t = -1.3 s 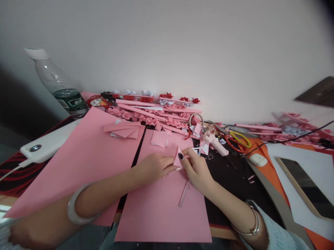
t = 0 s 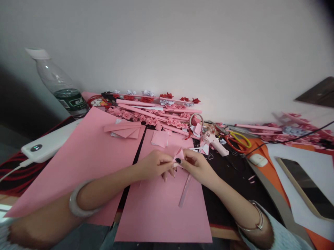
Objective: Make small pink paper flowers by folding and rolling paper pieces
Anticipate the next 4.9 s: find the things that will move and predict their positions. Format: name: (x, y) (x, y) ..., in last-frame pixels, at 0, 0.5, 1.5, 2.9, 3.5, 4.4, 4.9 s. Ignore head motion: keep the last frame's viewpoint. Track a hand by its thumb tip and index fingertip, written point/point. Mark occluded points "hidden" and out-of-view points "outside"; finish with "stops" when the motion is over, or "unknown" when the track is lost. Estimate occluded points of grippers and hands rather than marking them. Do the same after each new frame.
small pink folded paper square: (178, 158) (179, 157) (176, 155) (172, 152) (172, 153) (175, 155) (176, 156)
left hand: (177, 164)/(174, 175) (177, 167)/(174, 173) (174, 161)/(170, 170) (172, 155)/(168, 164) (169, 143)/(170, 157) (174, 157)/(176, 155) (175, 157)/(179, 155)
right hand: (178, 159)/(185, 167) (179, 158)/(187, 166) (177, 162)/(183, 165) (181, 162)/(175, 146) (184, 159)/(174, 151) (185, 155)/(182, 159) (181, 156)/(177, 146)

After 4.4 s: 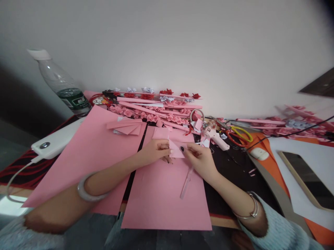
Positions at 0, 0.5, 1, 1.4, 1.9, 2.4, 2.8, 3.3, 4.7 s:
left hand: (174, 152)/(177, 150) (175, 152)/(179, 150) (172, 146)/(176, 148) (173, 149)/(177, 142) (173, 149)/(178, 144) (172, 148)/(177, 144) (171, 147)/(176, 145) stops
right hand: (185, 150)/(183, 153) (181, 150)/(178, 141) (185, 148)/(180, 145) (184, 146)/(180, 141) (181, 150)/(178, 145) (182, 149)/(176, 144) (180, 151)/(175, 145) (180, 152)/(175, 147) (181, 150)/(178, 146)

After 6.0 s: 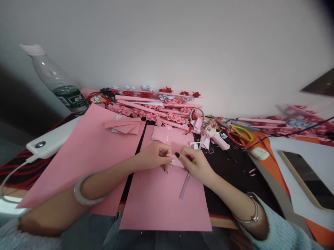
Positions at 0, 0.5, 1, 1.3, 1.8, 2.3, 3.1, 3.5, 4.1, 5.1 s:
small pink folded paper square: (175, 160) (174, 156) (174, 159) (174, 155) (173, 153) (174, 152) stops
left hand: (174, 161)/(170, 162) (173, 156)/(169, 157) (172, 155)/(165, 159) (175, 162)/(178, 148) (176, 159)/(177, 147) (171, 149)/(168, 159) (171, 150)/(173, 150) (172, 148)/(174, 149) (168, 148)/(172, 146) (172, 149)/(176, 144)
right hand: (178, 155)/(186, 163) (180, 153)/(181, 159) (179, 155)/(182, 161) (179, 151)/(181, 154) (181, 149)/(176, 148) (180, 151)/(180, 150) (180, 152)/(178, 149) (181, 151)/(181, 155) (187, 150)/(180, 147) (179, 151)/(176, 146)

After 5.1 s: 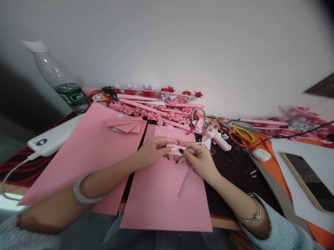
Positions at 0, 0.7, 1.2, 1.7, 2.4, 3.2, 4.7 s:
right hand: (182, 151)/(178, 146) (183, 151)/(178, 146) (183, 149)/(176, 145) (189, 146)/(180, 145) (182, 148)/(178, 145) (182, 148)/(188, 150) (179, 154)/(181, 151)

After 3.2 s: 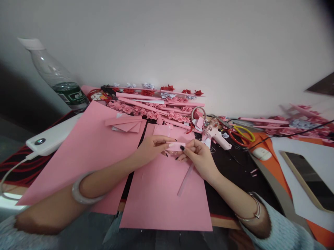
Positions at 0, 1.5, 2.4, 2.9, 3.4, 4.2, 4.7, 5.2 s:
small pink folded paper square: (176, 147) (176, 152) (175, 156) (177, 156) (175, 157) (178, 151) (174, 149) (178, 147)
left hand: (171, 145)/(176, 141) (173, 152)/(178, 146) (173, 155)/(174, 156) (174, 155)/(172, 155) (173, 153)/(169, 156) (174, 150)/(178, 149) (170, 144)/(173, 146) (171, 144)/(175, 141)
right hand: (182, 147)/(188, 149) (179, 153)/(181, 150) (179, 154)/(176, 156) (182, 150)/(187, 159) (179, 151)/(187, 158) (182, 148)/(185, 153) (182, 148)/(182, 150) (186, 147)/(183, 142)

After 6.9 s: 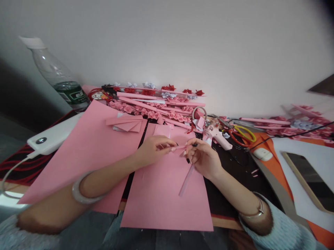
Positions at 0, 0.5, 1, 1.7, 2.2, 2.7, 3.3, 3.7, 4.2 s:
small pink folded paper square: (178, 146) (179, 147) (177, 145) (176, 150) (178, 151) (179, 149) (179, 143) (179, 141) (185, 142)
left hand: (173, 148)/(176, 147) (170, 146)/(169, 151) (173, 150)/(174, 151) (174, 148)/(176, 144) (173, 148)/(177, 145) (172, 147)/(174, 144) (171, 144)/(174, 144) (174, 143)/(169, 150) (180, 149)/(176, 155)
right hand: (195, 148)/(189, 145) (182, 152)/(182, 153) (185, 146)/(181, 145) (185, 149)/(180, 145) (192, 152)/(182, 150) (201, 146)/(190, 147) (198, 145)/(190, 141) (188, 147)/(186, 153) (196, 147)/(192, 159)

